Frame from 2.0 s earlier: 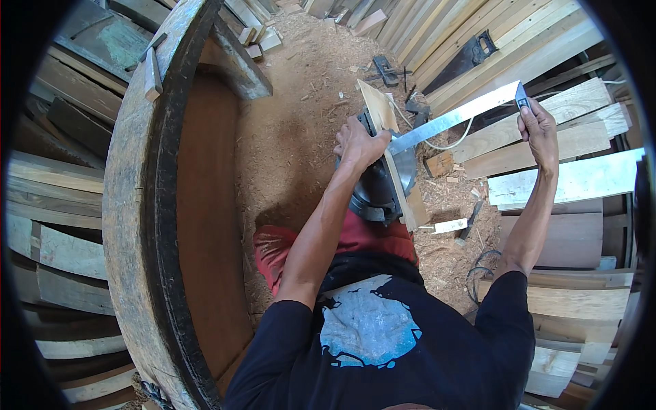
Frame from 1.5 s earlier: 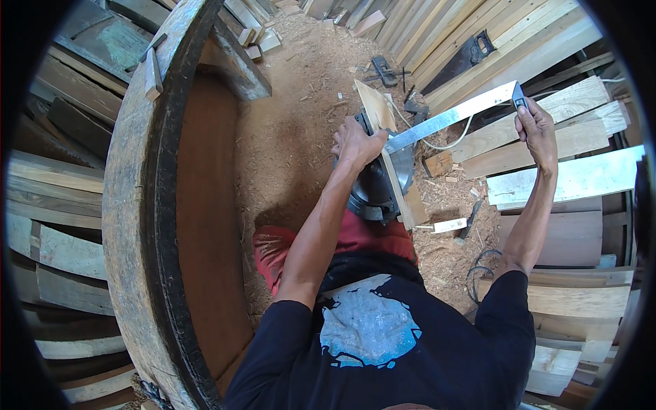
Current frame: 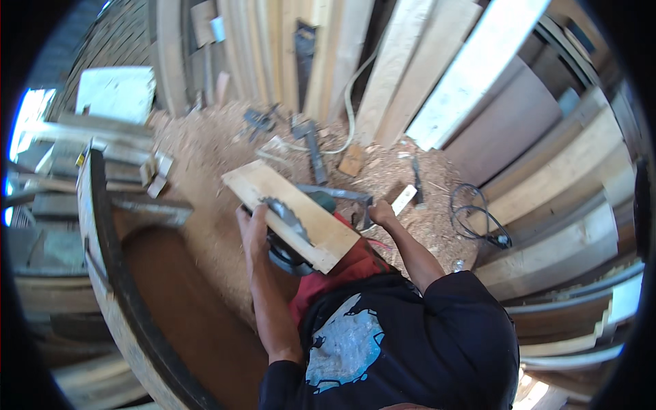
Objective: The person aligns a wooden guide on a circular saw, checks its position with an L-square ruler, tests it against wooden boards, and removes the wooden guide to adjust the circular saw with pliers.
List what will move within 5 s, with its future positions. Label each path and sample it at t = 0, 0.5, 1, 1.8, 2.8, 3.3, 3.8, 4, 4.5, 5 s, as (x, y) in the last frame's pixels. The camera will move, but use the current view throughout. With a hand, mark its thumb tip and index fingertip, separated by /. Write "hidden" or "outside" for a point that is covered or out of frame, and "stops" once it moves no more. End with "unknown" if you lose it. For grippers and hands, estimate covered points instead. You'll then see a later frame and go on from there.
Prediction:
circular saw with teal motor: (292, 236) (332, 217) (339, 216) (332, 216) (347, 230) (369, 239) (364, 244) (356, 252) (371, 272) (365, 280)
pale slotted wooden guide: (290, 215) (333, 190) (341, 193) (334, 193) (347, 203) (368, 209) (366, 219) (358, 227) (376, 245) (368, 255)
wide brown wooden plank: hidden (552, 327) (552, 327) (552, 327) (552, 327) (552, 327) (552, 327) (544, 324) (540, 339) (512, 315)
left hand: (263, 204)/(255, 200) (310, 174)/(297, 166) (319, 174)/(306, 164) (312, 176)/(302, 165) (324, 191)/(301, 173) (350, 194)/(327, 175) (343, 200)/(327, 183) (334, 209)/(320, 188) (349, 230)/(339, 198) (344, 246)/(331, 215)
right hand: (371, 205)/(377, 205) (502, 200)/(522, 197) (552, 234)/(565, 259) (553, 238)/(569, 263) (506, 227)/(519, 236) (588, 319)/(595, 339) (577, 324)/(583, 345) (576, 322)/(582, 345) (575, 320)/(582, 350) (520, 287)/(563, 287)

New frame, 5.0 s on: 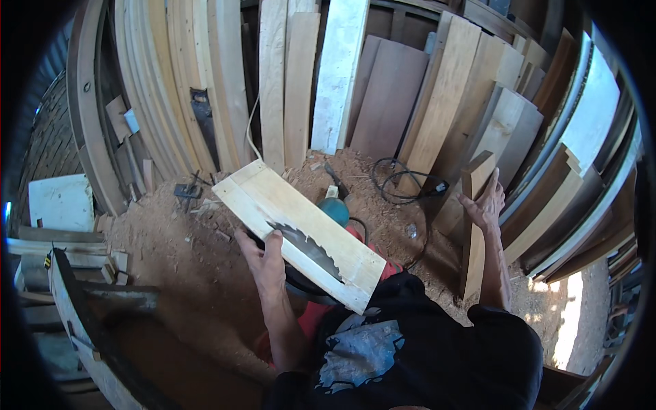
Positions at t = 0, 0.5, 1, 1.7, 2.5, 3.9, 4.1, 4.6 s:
circular saw with teal motor: (310, 256) (289, 263) (285, 263) (272, 256) (274, 247) stops
pale slotted wooden guide: (299, 234) (278, 242) (272, 244) (263, 236) (259, 227) (265, 224) stops
wide brown wooden plank: (475, 223) (438, 147) (398, 136) (372, 110) (306, 100) (325, 107) (326, 105) (331, 108)
left hand: (274, 232)/(255, 217) (254, 245)/(233, 232) (250, 247)/(230, 235) (238, 232)/(219, 228) (239, 223)/(220, 227) (242, 221)/(218, 225) (243, 220)/(221, 226) (246, 220)/(224, 222)
right hand: (462, 197)/(500, 169) (447, 116)/(450, 93) (422, 106)/(417, 95) (386, 105)/(385, 102) (337, 40)/(328, 43) (355, 77)/(349, 65) (356, 78)/(350, 67) (362, 74)/(356, 63)

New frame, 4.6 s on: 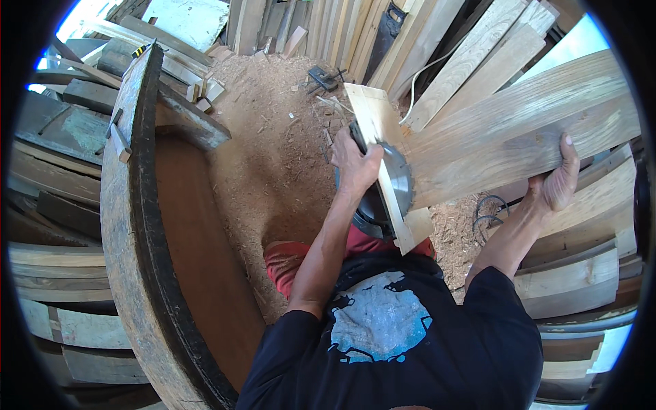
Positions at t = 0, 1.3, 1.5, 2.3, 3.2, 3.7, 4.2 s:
circular saw with teal motor: (378, 191) (375, 192) (375, 192) (378, 192) (385, 208) (378, 202) (342, 182)
pale slotted wooden guide: (387, 166) (385, 167) (384, 166) (388, 174) (392, 186) (385, 181) (347, 164)
wide brown wooden plank: (521, 131) (521, 143) (519, 142) (591, 187) (584, 297) (579, 246) (579, 246)
left hand: (374, 146)/(351, 131) (370, 148)/(347, 133) (369, 148)/(345, 134) (370, 150)/(359, 130) (371, 165)/(364, 137) (370, 153)/(361, 137) (318, 140)/(321, 139)
right hand: (567, 136)/(564, 121) (576, 157)/(573, 136) (575, 154)/(571, 133) (566, 203)/(573, 199) (553, 301)/(550, 301) (532, 281)/(531, 287) (353, 225)/(350, 225)

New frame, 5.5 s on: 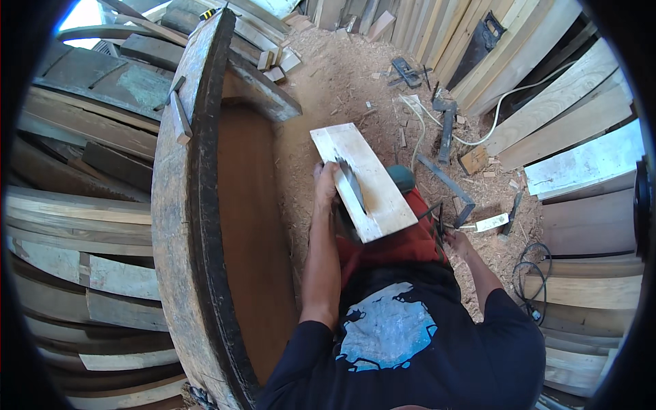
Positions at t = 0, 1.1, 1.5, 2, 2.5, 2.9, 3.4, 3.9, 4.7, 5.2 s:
circular saw with teal motor: (361, 192) (380, 185) (379, 183) (383, 182) (382, 181) (386, 179) (388, 179) (391, 179) stops
pale slotted wooden guide: (363, 180) (379, 165) (381, 161) (383, 156) (385, 156) (389, 155) (391, 153) (395, 154) stops
red-handled pliers: (442, 231) (535, 180) (485, 190) (404, 245) (409, 238) (414, 238) (415, 243) (421, 238) (418, 240) (420, 245)
left hand: (335, 164)/(333, 161) (353, 146)/(362, 147) (354, 144)/(364, 145) (356, 142)/(366, 143) (357, 143)/(365, 143) (360, 140)/(367, 141) (363, 139)/(369, 143) (367, 138)/(373, 142) stops
right hand: (446, 236)/(450, 240) (520, 205)/(520, 198) (490, 234)/(476, 211) (430, 281)/(409, 273) (431, 273)/(416, 265) (431, 266)/(418, 259) (433, 267)/(419, 261) (436, 267)/(423, 259) (436, 272)/(430, 269) (430, 263)/(418, 264)

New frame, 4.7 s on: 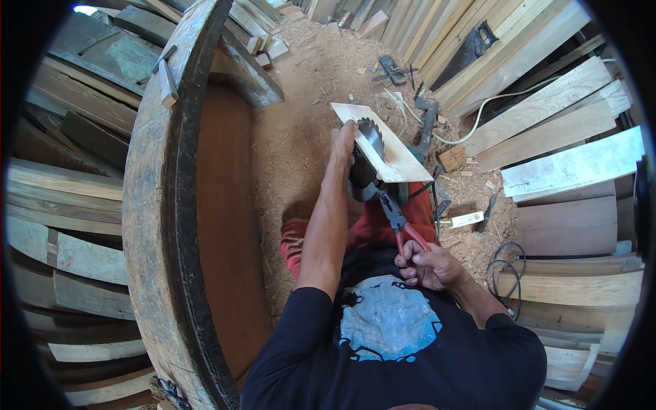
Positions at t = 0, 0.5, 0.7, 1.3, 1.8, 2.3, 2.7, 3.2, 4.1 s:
circular saw with teal motor: (374, 166) (375, 169) (371, 170) (375, 171) (372, 172) (369, 176) (359, 181) (356, 185) (352, 202)
pale slotted wooden guide: (380, 142) (380, 146) (378, 146) (381, 149) (377, 151) (371, 156) (359, 162) (356, 164) (193, 160)
red-handled pliers: (400, 224) (401, 231) (396, 229) (392, 233) (400, 235) (450, 165) (424, 176) (425, 181) (286, 173)
left hand: (354, 125)/(359, 129) (354, 127)/(358, 132) (350, 128)/(357, 131) (352, 129)/(360, 132) (350, 131)/(359, 133) (346, 134)/(341, 136) (332, 145)/(325, 146) (315, 144)/(320, 147) (304, 145)/(303, 146)
right hand: (418, 257)/(412, 255) (411, 249)/(398, 251) (404, 253)/(392, 256) (398, 267)/(387, 262) (415, 258)/(398, 247) (443, 180)/(447, 174) (411, 185)/(418, 194) (411, 192)/(419, 197) (274, 193)/(272, 182)

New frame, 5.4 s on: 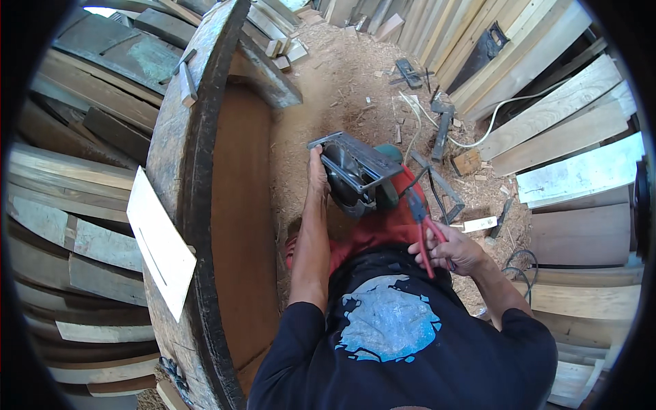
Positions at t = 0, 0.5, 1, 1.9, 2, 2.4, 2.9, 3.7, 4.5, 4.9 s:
circular saw with teal motor: (358, 174) (359, 173) (361, 171) (373, 168) (374, 169) (373, 169) (362, 170) stops
red-handled pliers: (424, 223) (405, 227) (408, 225) (414, 236) (414, 236) (413, 237) (409, 228) (415, 226) (401, 234) (393, 234)
left hand: (316, 145)/(331, 146) (318, 143)/(333, 146) (322, 143)/(333, 146) (339, 134)/(339, 139) (340, 135)/(339, 139) (337, 136)/(336, 139) (326, 141)/(335, 143) (321, 143)/(336, 146) stops
right hand: (436, 254)/(428, 237) (419, 256)/(414, 248) (421, 252)/(416, 242) (421, 267)/(415, 256) (422, 267)/(415, 257) (421, 270)/(413, 258) (421, 257)/(415, 246) (429, 257)/(425, 248) (421, 256)/(415, 252) (407, 252)/(405, 262)

